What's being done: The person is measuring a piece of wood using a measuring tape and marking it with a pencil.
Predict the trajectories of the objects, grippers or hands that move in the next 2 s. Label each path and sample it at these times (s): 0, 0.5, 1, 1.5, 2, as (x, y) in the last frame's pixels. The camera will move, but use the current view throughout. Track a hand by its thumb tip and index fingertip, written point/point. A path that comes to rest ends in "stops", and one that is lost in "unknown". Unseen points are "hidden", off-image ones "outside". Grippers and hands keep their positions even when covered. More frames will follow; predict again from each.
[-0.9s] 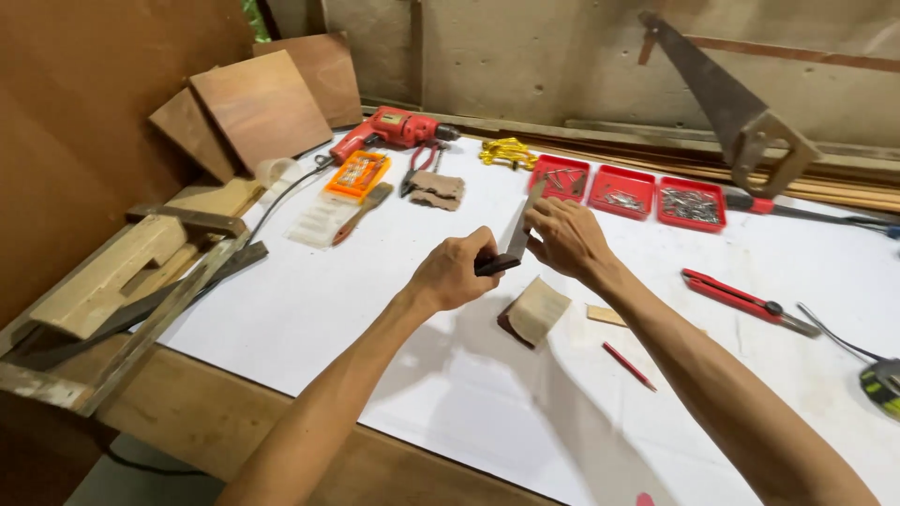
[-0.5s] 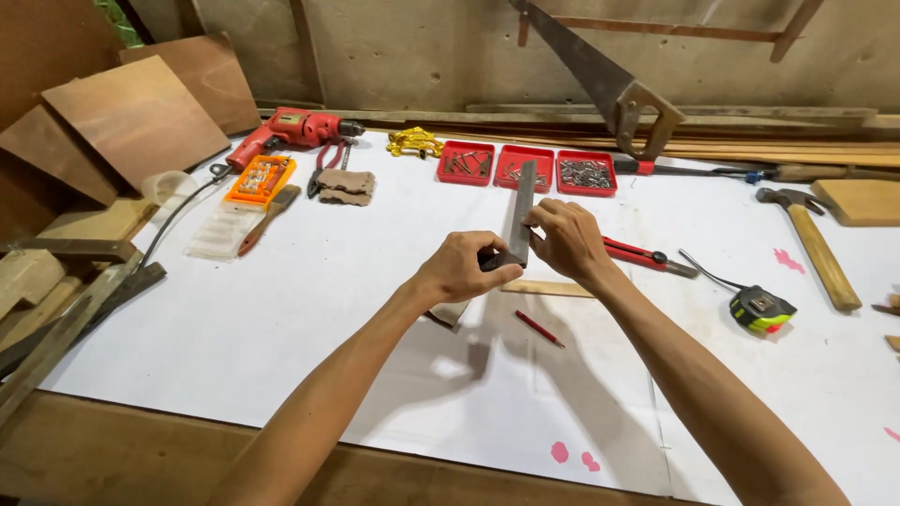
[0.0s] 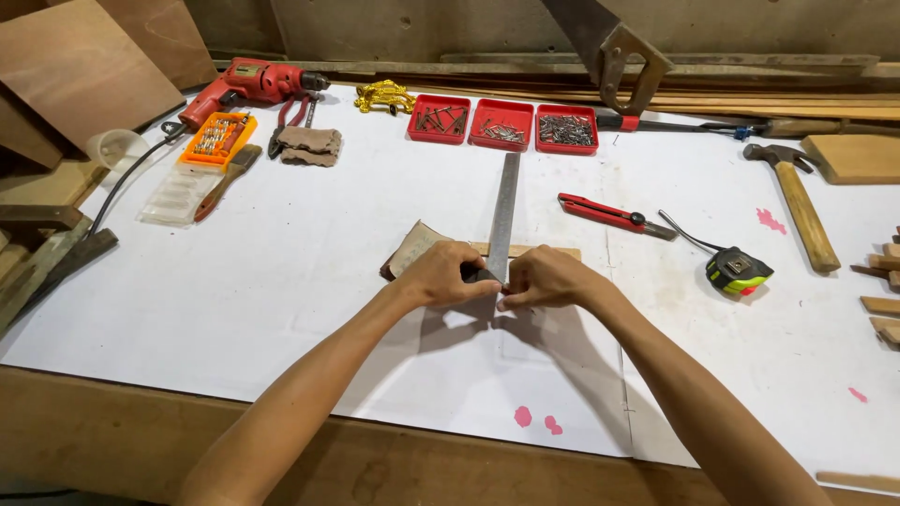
red pencil: (505, 290) (524, 286) (544, 282) (544, 289) (544, 291)
thin light wood strip: (523, 252) (523, 257) (519, 273) (518, 281) (517, 282)
left hand: (497, 289)/(480, 278) (493, 273)/(473, 285) (498, 305)/(479, 272) (489, 306)/(490, 283) (490, 310)/(493, 288)
right hand: (505, 307)/(520, 297) (539, 252)/(544, 246) (522, 274)/(524, 267) (521, 283)/(522, 276) (519, 285)/(523, 278)

